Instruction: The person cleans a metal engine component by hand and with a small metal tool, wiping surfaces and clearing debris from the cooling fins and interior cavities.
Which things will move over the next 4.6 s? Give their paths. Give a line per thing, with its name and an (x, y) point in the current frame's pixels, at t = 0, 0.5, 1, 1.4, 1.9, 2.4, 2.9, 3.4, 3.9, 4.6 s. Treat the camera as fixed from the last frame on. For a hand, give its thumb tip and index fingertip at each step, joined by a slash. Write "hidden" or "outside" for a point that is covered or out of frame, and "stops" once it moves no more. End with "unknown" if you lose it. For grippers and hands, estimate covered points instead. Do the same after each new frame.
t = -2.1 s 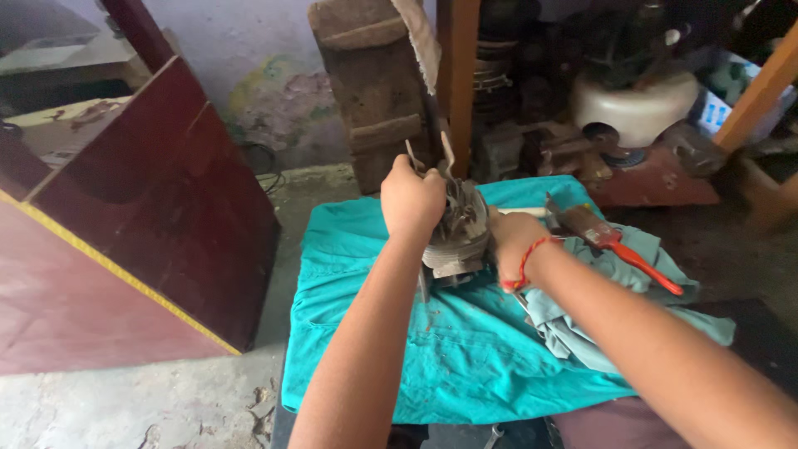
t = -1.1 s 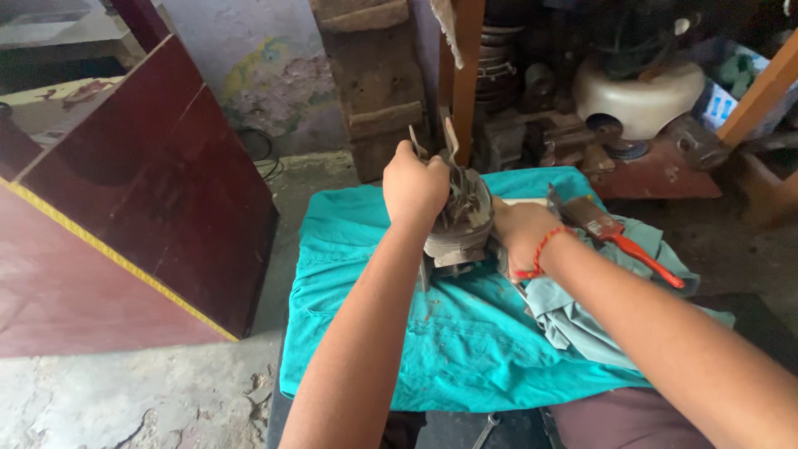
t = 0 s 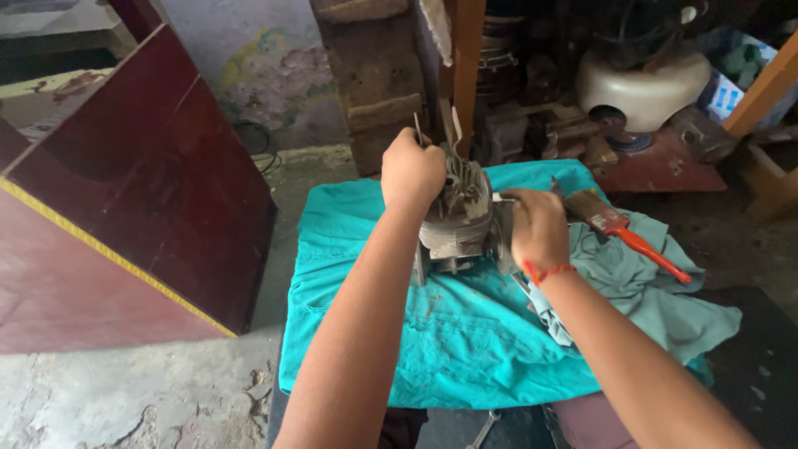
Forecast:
small gray piece of sandpaper: (505, 215) hidden hidden hidden hidden (516, 200) (507, 191) (503, 200) (500, 199) (499, 193)
left hand: (428, 150)/(426, 147) (432, 151)/(425, 144) (427, 152)/(423, 146) (429, 149)/(422, 144) (454, 126)/(428, 144) (475, 132)/(430, 146) (467, 142)/(429, 142) stops
right hand: (517, 204)/(505, 193) (477, 184)/(479, 178) (489, 203)/(483, 196) (489, 195)/(486, 192) (493, 188)/(491, 187) (512, 192)/(505, 186) (504, 184)/(493, 183) (498, 200)/(497, 190) (495, 205)/(492, 195) (486, 194)/(483, 192)

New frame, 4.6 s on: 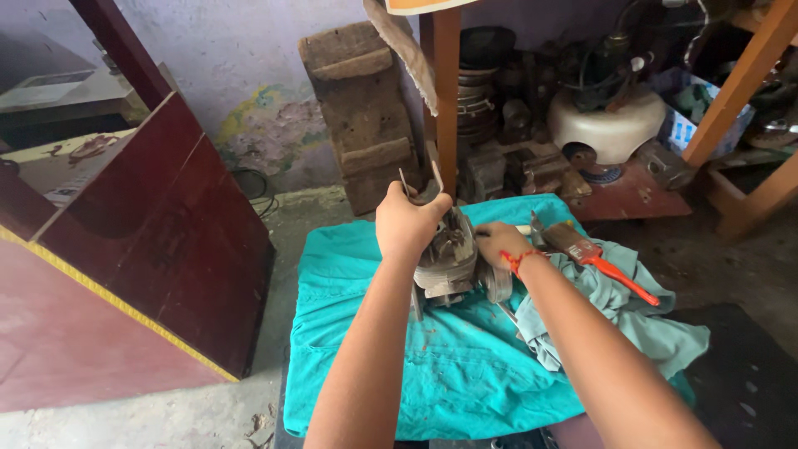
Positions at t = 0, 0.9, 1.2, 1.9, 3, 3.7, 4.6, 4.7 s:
small gray piece of sandpaper: (481, 236) (481, 240) (479, 245) (482, 258) (522, 215) (422, 161) (398, 269) (391, 281)
left hand: (446, 198)/(416, 198) (447, 198)/(413, 198) (444, 198)/(415, 196) (445, 199)/(415, 199) (445, 195)/(411, 196) (422, 185)/(415, 171) (402, 277)/(399, 267) (385, 276)/(395, 267)
right hand: (469, 238)/(467, 235) (474, 245)/(476, 238) (484, 262)/(479, 243) (477, 265)/(479, 234) (527, 203)/(515, 190) (422, 164)/(418, 147) (419, 177)/(416, 173) (423, 177)/(419, 174)

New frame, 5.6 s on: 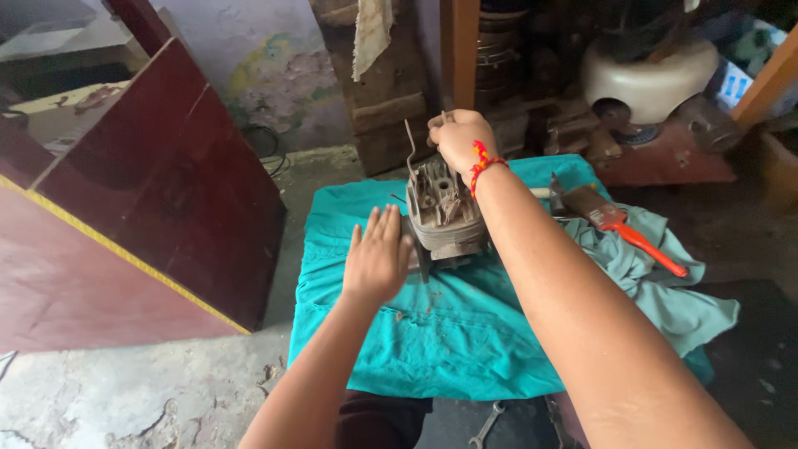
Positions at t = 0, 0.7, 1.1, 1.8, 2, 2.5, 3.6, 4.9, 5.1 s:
small gray piece of sandpaper: (408, 237) (408, 249) (411, 244) hidden hidden hidden hidden (402, 254) (404, 254)
left hand: (407, 240)/(392, 208) (402, 229)/(388, 205) (403, 254)/(402, 223) (412, 239)/(406, 212) (404, 213)/(409, 205) (406, 214)/(410, 205) (411, 247)/(405, 218) (415, 276)/(403, 235) (410, 247)/(401, 217)

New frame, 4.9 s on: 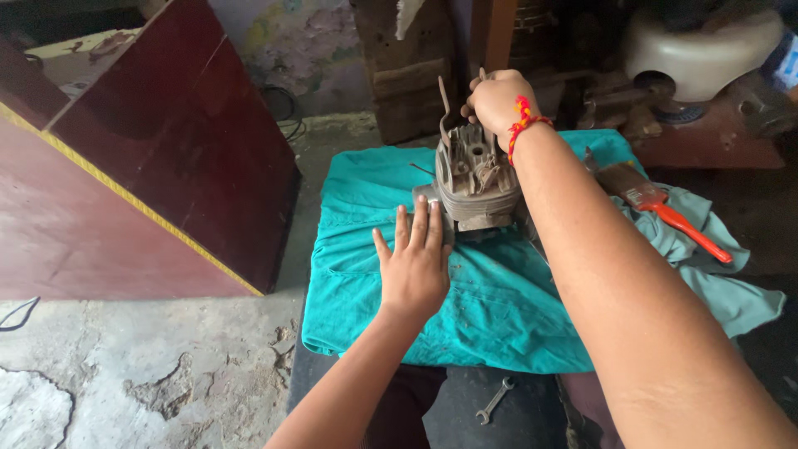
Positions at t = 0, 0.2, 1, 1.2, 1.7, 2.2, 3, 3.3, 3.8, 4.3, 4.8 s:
small gray piece of sandpaper: (430, 222) (432, 223) (438, 225) (438, 225) (437, 224) hidden hidden (437, 208) (431, 201) hidden hidden
left hand: (443, 246)/(433, 202) (439, 215)/(431, 183) (436, 205)/(436, 179) (436, 172)/(437, 173) (437, 190)/(441, 175) (430, 172)/(432, 174) (431, 172)/(431, 175) (440, 193)/(446, 172) (437, 213)/(435, 178) (467, 251)/(434, 172) (464, 250)/(429, 174)
right hand: (474, 98)/(472, 92) (476, 99)/(474, 93) (479, 94)/(475, 93) (481, 89)/(477, 93) (479, 77)/(473, 95) (474, 103)/(469, 103) stops

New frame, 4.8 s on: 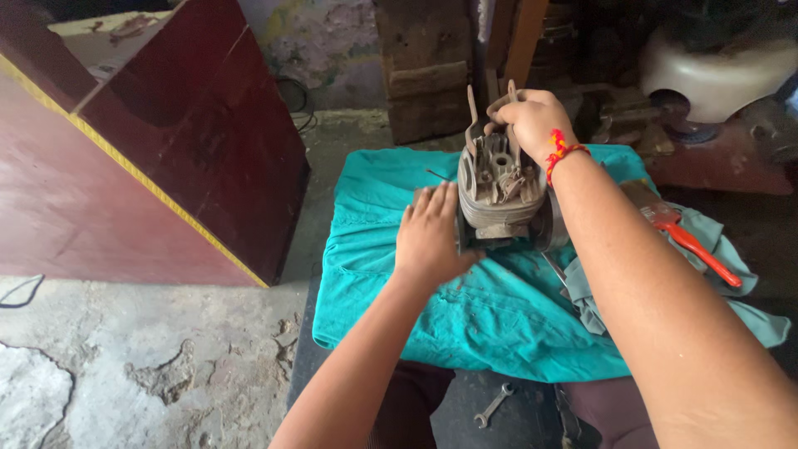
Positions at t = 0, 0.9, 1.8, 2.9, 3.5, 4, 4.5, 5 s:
left hand: (479, 257)/(449, 180) (475, 254)/(450, 179) (475, 252)/(452, 179) (478, 266)/(454, 195) (486, 248)/(459, 179) (477, 229)/(468, 179) (467, 271)/(455, 187) (459, 258)/(453, 192)

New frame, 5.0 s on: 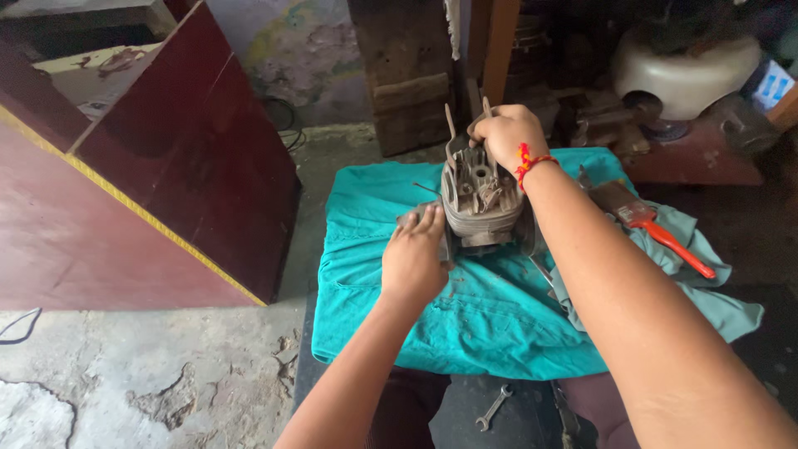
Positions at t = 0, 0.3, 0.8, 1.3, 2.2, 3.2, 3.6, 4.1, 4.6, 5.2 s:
small gray piece of sandpaper: (410, 220) (408, 219) (413, 216) (413, 221) (414, 230) (411, 216) (423, 223) (439, 233) (421, 237) (427, 228)
left hand: (447, 268)/(437, 206) (441, 282)/(435, 207) (450, 263)/(437, 202) (449, 266)/(434, 197) (455, 272)/(436, 222) (441, 238)/(437, 195) (447, 257)/(435, 193) (451, 258)/(443, 201) (459, 291)/(450, 229) (461, 281)/(438, 207)

